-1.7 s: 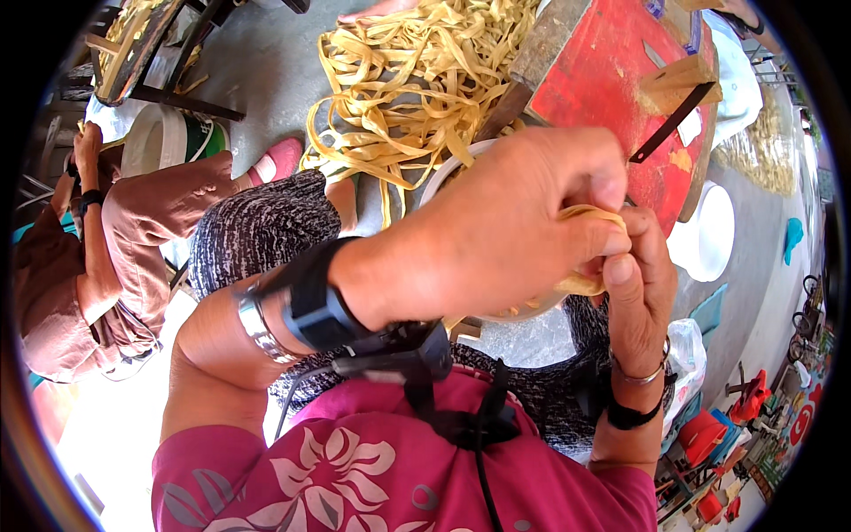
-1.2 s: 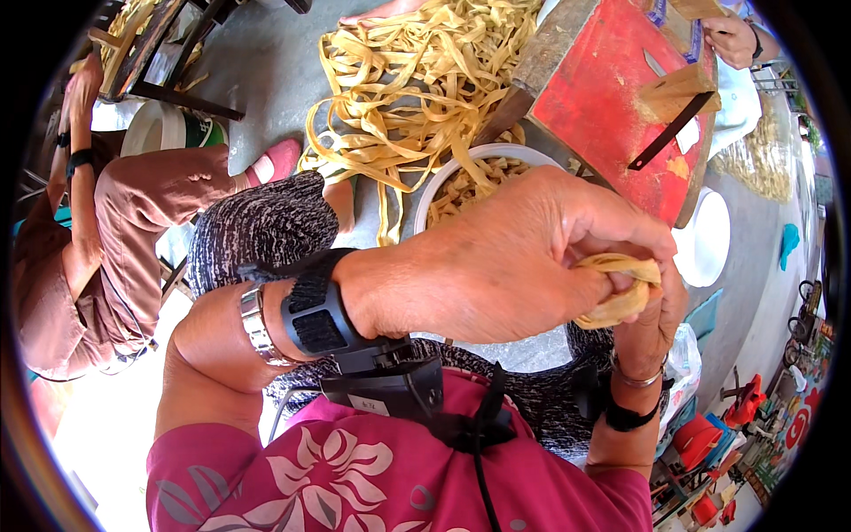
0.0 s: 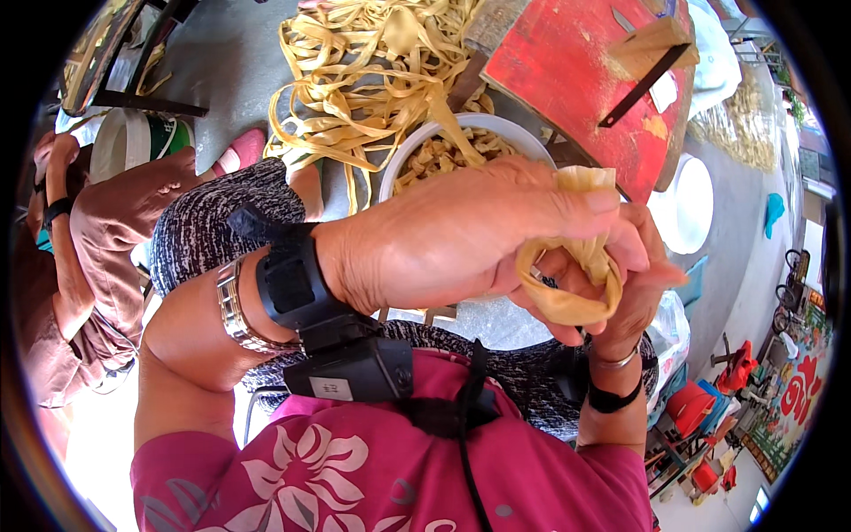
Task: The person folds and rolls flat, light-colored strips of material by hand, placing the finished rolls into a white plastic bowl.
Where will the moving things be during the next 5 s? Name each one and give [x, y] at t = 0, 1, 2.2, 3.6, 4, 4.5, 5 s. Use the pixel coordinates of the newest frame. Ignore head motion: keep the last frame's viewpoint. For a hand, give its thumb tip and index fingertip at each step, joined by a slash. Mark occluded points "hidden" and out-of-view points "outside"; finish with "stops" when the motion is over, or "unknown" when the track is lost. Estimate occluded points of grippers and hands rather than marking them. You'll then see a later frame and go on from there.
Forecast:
flat pale yellow strip: [574, 266] [539, 167] [634, 113] [598, 378] [614, 311] [651, 337] [572, 377]
left hand: [613, 178]/[628, 262] [606, 161]/[563, 195] [611, 60]/[604, 61] [588, 330]/[570, 346] [514, 198]/[506, 215] [479, 188]/[498, 203] [490, 246]/[515, 281]
right hand: [670, 244]/[605, 215] [563, 215]/[568, 200] [653, 155]/[651, 169] [545, 355]/[540, 344] [567, 313]/[570, 284] [653, 340]/[593, 304] [634, 392]/[575, 355]

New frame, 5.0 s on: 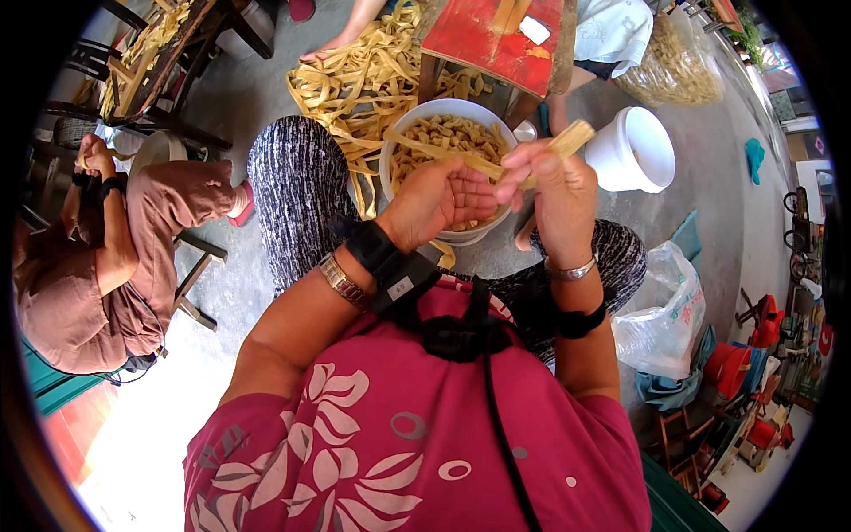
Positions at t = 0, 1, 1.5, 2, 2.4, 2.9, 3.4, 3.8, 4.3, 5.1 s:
flat pale yellow strip: [512, 166] [545, 128] [511, 158] [517, 208] [530, 218] [522, 212] [509, 183] [523, 135] [499, 110] [519, 54]
left hand: [455, 156]/[480, 178] [533, 127]/[535, 108] [506, 152]/[511, 148] [531, 184]/[523, 189] [544, 204]/[557, 185] [536, 173]/[536, 159] [495, 116]/[527, 165] [506, 61]/[533, 102] [490, 82]/[500, 95] [474, 18]/[476, 22]
right hand: [552, 146]/[514, 164] [564, 105]/[532, 139] [523, 154]/[507, 164] [531, 212]/[509, 232] [558, 199]/[511, 202] [549, 176]/[510, 191] [533, 199]/[527, 208] [546, 182]/[533, 194] [518, 135]/[513, 159] [534, 65]/[546, 76]

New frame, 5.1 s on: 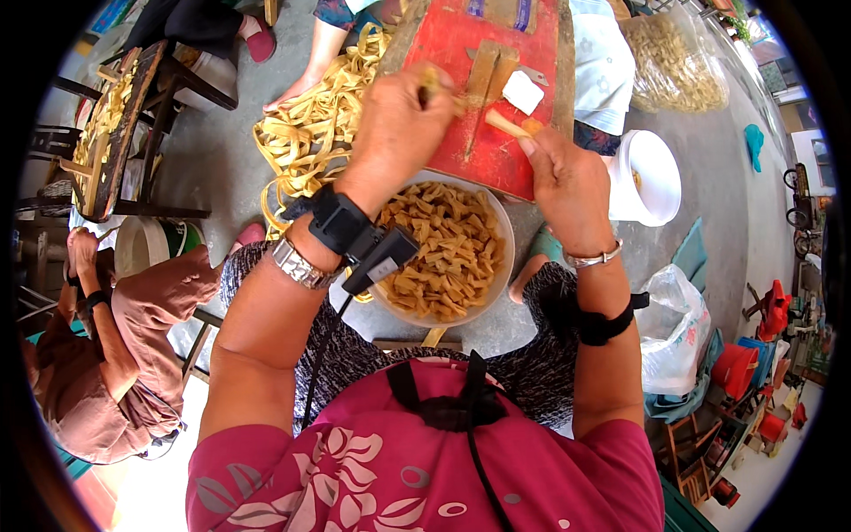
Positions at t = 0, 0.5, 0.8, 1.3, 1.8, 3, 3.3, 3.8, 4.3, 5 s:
flat pale yellow strip: [508, 126] [459, 242] [468, 284] [517, 224] [477, 254] [440, 197] [467, 212] [460, 187] [514, 133] [439, 282]
left hand: [446, 88]/[449, 92] [455, 229]/[429, 224] [488, 242]/[498, 274] [483, 249]/[493, 237] [466, 248]/[466, 234] [393, 139]/[462, 182] [455, 189]/[453, 206] [434, 145]/[439, 160] [449, 88]/[429, 100] [483, 241]/[479, 264]
right hand: [528, 144]/[543, 154] [477, 266]/[482, 254] [408, 360]/[418, 349] [523, 215]/[506, 226] [487, 240]/[479, 235] [537, 231]/[519, 225] [495, 237]/[488, 239] [510, 217]/[514, 238] [531, 146]/[539, 156] [382, 359]/[388, 337]

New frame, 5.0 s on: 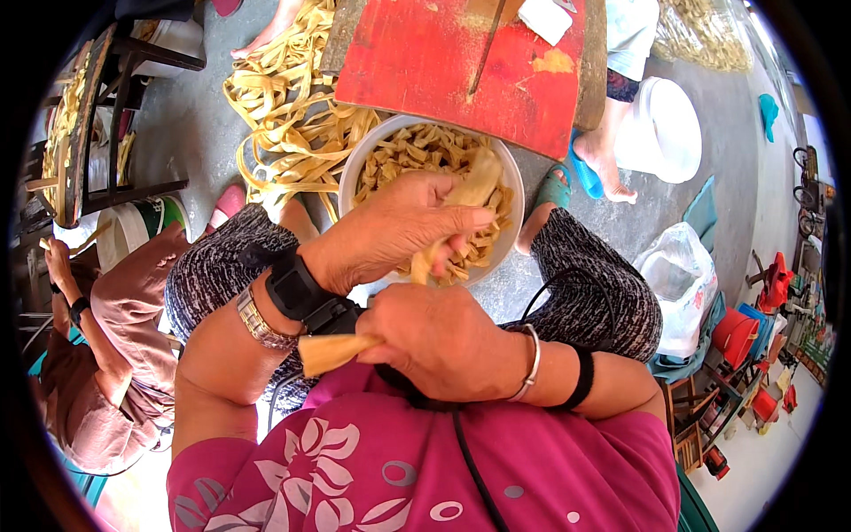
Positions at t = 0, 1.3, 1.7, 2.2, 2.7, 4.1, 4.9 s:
flat pale yellow strip: [428, 259] [451, 194] [462, 198] [417, 179] [430, 174] [449, 261] [416, 226]
left hand: [485, 204]/[479, 229] [431, 179]/[459, 142] [467, 209]/[493, 155] [380, 101]/[479, 140] [429, 138]/[438, 166] [438, 201]/[386, 228] [460, 216]/[464, 211]
right hand: [364, 360]/[368, 334] [485, 193]/[472, 172] [504, 178]/[469, 191] [498, 212]/[502, 158] [465, 201]/[454, 193] [419, 300]/[413, 277] [452, 239]/[451, 212]

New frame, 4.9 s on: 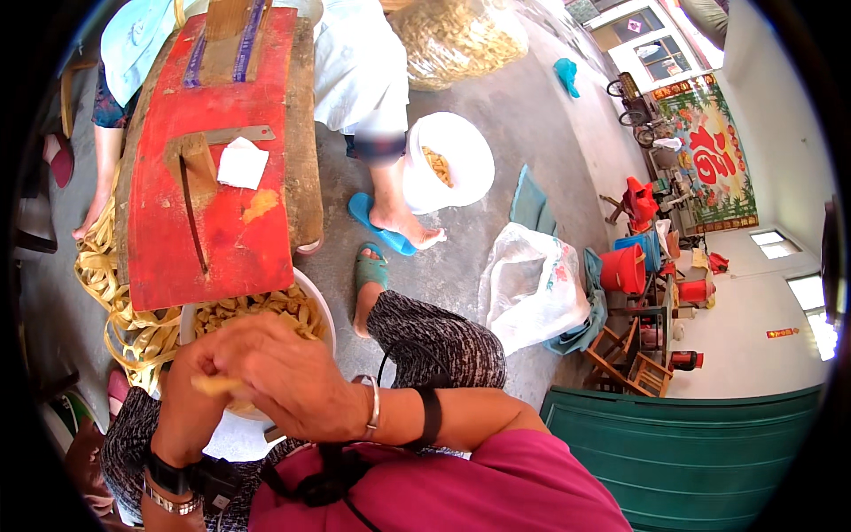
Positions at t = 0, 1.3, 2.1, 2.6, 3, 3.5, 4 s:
flat pale yellow strip: [218, 384] [242, 378] [229, 334] [245, 375] [208, 375] [234, 348] [235, 364]
left hand: [250, 360]/[255, 353] [218, 348]/[209, 347] [235, 364]/[224, 368] [230, 372]/[223, 363] [195, 369]/[205, 327] [223, 365]/[218, 310] [188, 335]/[247, 332]
right hand: [237, 388]/[226, 370] [267, 382]/[227, 366] [238, 342]/[245, 347] [236, 346]/[252, 368] [227, 365]/[220, 345] [245, 330]/[242, 352] [256, 312]/[244, 309]

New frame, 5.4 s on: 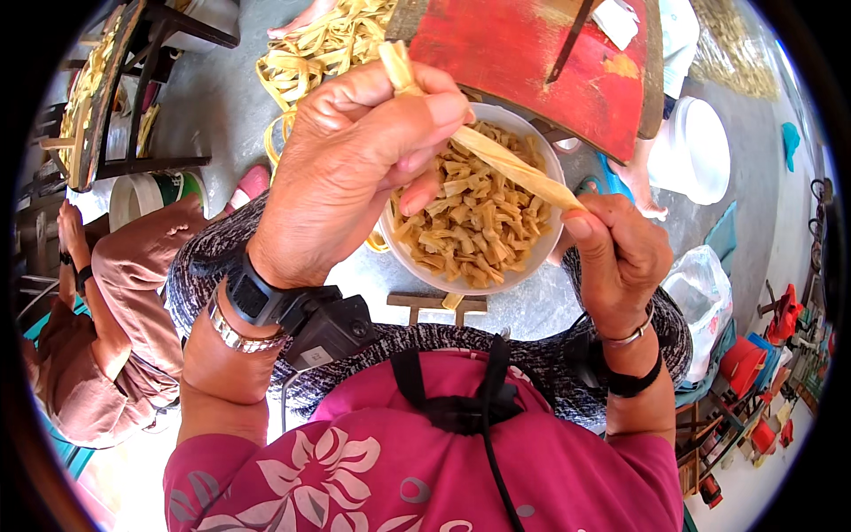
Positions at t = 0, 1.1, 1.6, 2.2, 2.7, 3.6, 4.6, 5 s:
flat pale yellow strip: [495, 154] [483, 213] hidden hidden hidden [473, 125] [459, 149] [479, 150]
left hand: [447, 85]/[457, 99] [554, 184]/[593, 195] [568, 169]/[579, 168] [490, 76]/[527, 100] [497, 105]/[536, 135] [468, 113]/[488, 94] [481, 147]/[502, 127] [492, 167]/[501, 142]
right hand: [558, 218]/[566, 214] [600, 181]/[593, 124] [561, 181]/[519, 152] [518, 145]/[505, 157] [502, 155]/[515, 162] [500, 127]/[511, 108] [498, 146]/[500, 125] [494, 161]/[525, 114]

